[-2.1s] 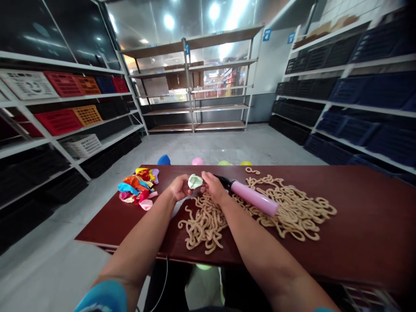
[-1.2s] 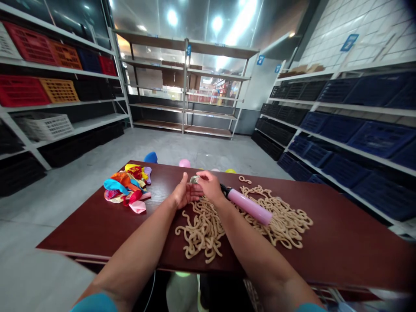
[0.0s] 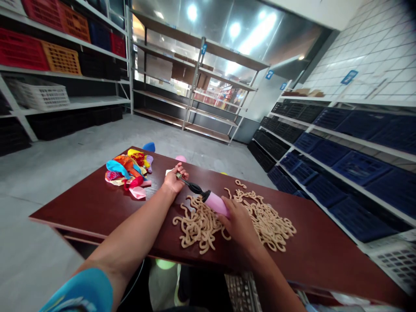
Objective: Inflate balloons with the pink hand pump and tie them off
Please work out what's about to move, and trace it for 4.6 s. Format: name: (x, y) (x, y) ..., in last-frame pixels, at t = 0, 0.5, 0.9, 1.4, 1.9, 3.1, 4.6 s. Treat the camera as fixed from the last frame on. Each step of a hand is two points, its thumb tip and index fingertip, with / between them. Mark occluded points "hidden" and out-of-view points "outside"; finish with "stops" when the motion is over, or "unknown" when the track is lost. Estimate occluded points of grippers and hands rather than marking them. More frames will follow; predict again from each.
pale green balloon: (169, 172) (169, 172) (166, 175) (164, 174) (174, 162) (185, 139) (155, 86)
pink hand pump: (216, 204) (211, 199) (204, 192) (203, 189) (211, 187) (219, 184) (222, 183)
left hand: (180, 166)/(180, 164) (182, 165)/(182, 164) (178, 163)/(180, 166) (168, 157)/(178, 165) (188, 152)/(194, 157) (204, 146)/(203, 158) (186, 108)/(180, 119)
right hand: (221, 213)/(221, 197) (215, 209)/(217, 194) (205, 200)/(208, 186) (205, 198)/(211, 187) (207, 197)/(214, 188) (212, 193)/(217, 185) (212, 192)/(216, 184)

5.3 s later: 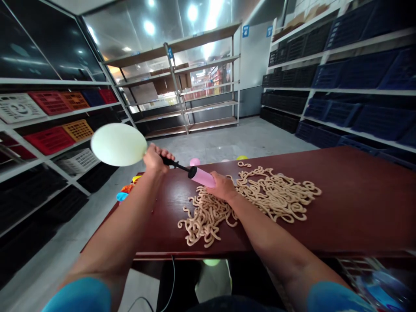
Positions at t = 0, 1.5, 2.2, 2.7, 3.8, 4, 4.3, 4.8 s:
pale green balloon: (118, 145) (129, 154) (86, 137) (136, 158) (116, 140) (83, 139) (116, 156) hidden
left hand: (155, 142)/(156, 153) (164, 152)/(165, 162) (137, 135)/(138, 146) (172, 153)/(173, 164) (161, 147)/(159, 156) (141, 137)/(139, 147) (159, 151)/(159, 159) unknown

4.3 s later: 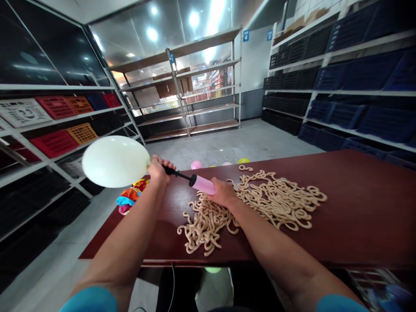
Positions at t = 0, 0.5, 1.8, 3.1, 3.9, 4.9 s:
pale green balloon: (116, 161) hidden (108, 161) (130, 169) (132, 168) (133, 171)

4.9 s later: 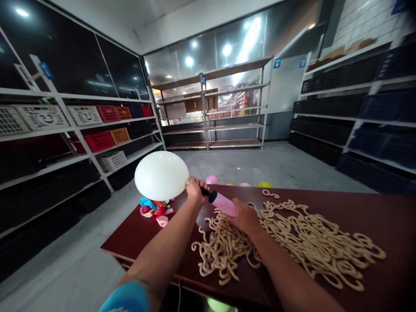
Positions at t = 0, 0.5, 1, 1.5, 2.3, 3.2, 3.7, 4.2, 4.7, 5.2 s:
pale green balloon: (162, 176) (126, 146) (159, 167) (122, 150) (126, 152) (168, 188) (189, 184) (212, 178) (241, 174) (218, 161)
pink hand pump: (223, 204) (222, 201) (222, 203) (227, 201) (224, 200) (243, 213) (281, 225) (271, 218) stops
left hand: (195, 175)/(196, 184) (166, 155)/(165, 164) (194, 174)/(195, 182) (172, 154)/(171, 162) (172, 157)/(171, 164) (201, 186)/(202, 194) unknown
right hand: (228, 213)/(231, 205) (228, 211)/(230, 202) (228, 214)/(230, 205) (229, 210)/(232, 203) (231, 210)/(232, 202) (224, 214)/(221, 203) (245, 207)/(248, 199) (212, 205)/(211, 200) (223, 196)/(221, 200) (210, 210)/(211, 207)

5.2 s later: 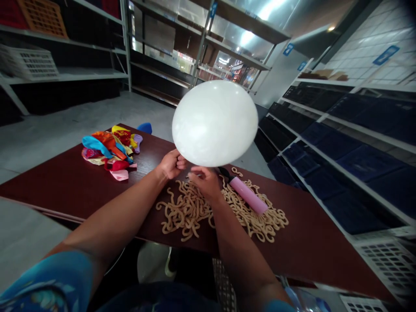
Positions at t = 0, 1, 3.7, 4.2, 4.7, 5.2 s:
pale green balloon: (215, 123) (196, 134) (212, 144) (204, 143) (201, 143) (204, 138)
left hand: (187, 153)/(180, 157) (189, 150)/(189, 155) unknown
right hand: (189, 174)/(190, 171) (206, 168)/(206, 170) (196, 166)/(195, 170) (199, 169)/(194, 167) (197, 168)/(199, 172) (204, 165)/(202, 169)

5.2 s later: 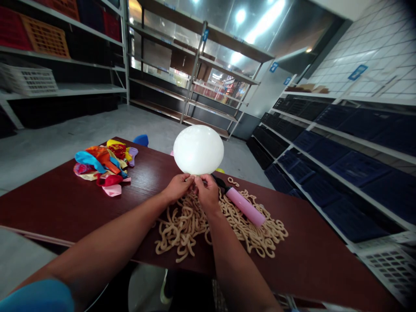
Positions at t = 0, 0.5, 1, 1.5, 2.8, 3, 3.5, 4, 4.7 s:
pale green balloon: (198, 150) (197, 152) (197, 154) (189, 156) (189, 146) (189, 144) hidden hidden hidden
beige S-shaped hook: (194, 178) (192, 178) (194, 178) (198, 185) (192, 154) (191, 151) hidden hidden hidden
orange balloon: (102, 156) (102, 156) (102, 156) (102, 156) (102, 156) (102, 156) hidden hidden (163, 144)
left hand: (196, 176)/(193, 185) (193, 176)/(192, 184) (195, 176)/(193, 185) (202, 187)/(196, 193) unknown
right hand: (198, 177)/(197, 181) (195, 179)/(194, 176) (199, 177)/(198, 179) (208, 176)/(206, 177) (203, 178)/(206, 169) (202, 179)/(205, 169) (200, 179)/(202, 170) (198, 180)/(201, 170) (197, 179)/(198, 172)

